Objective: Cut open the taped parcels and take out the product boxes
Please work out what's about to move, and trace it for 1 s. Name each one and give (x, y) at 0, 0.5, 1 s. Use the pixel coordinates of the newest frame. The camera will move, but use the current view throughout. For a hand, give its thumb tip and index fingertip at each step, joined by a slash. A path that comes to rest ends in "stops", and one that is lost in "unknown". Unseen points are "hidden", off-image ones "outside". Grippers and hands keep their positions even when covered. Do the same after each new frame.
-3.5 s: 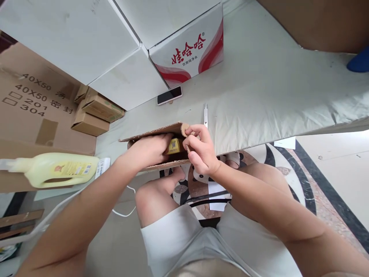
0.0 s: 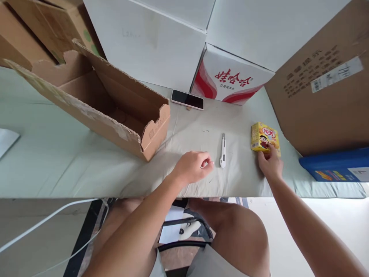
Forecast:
yellow snack box: (265, 138) (251, 97) (251, 97)
left hand: (211, 163)/(206, 168) (206, 151)/(202, 157) (195, 166)/(192, 171)
right hand: (262, 151)/(267, 144) (244, 127)/(246, 115) (167, 150)/(153, 124)

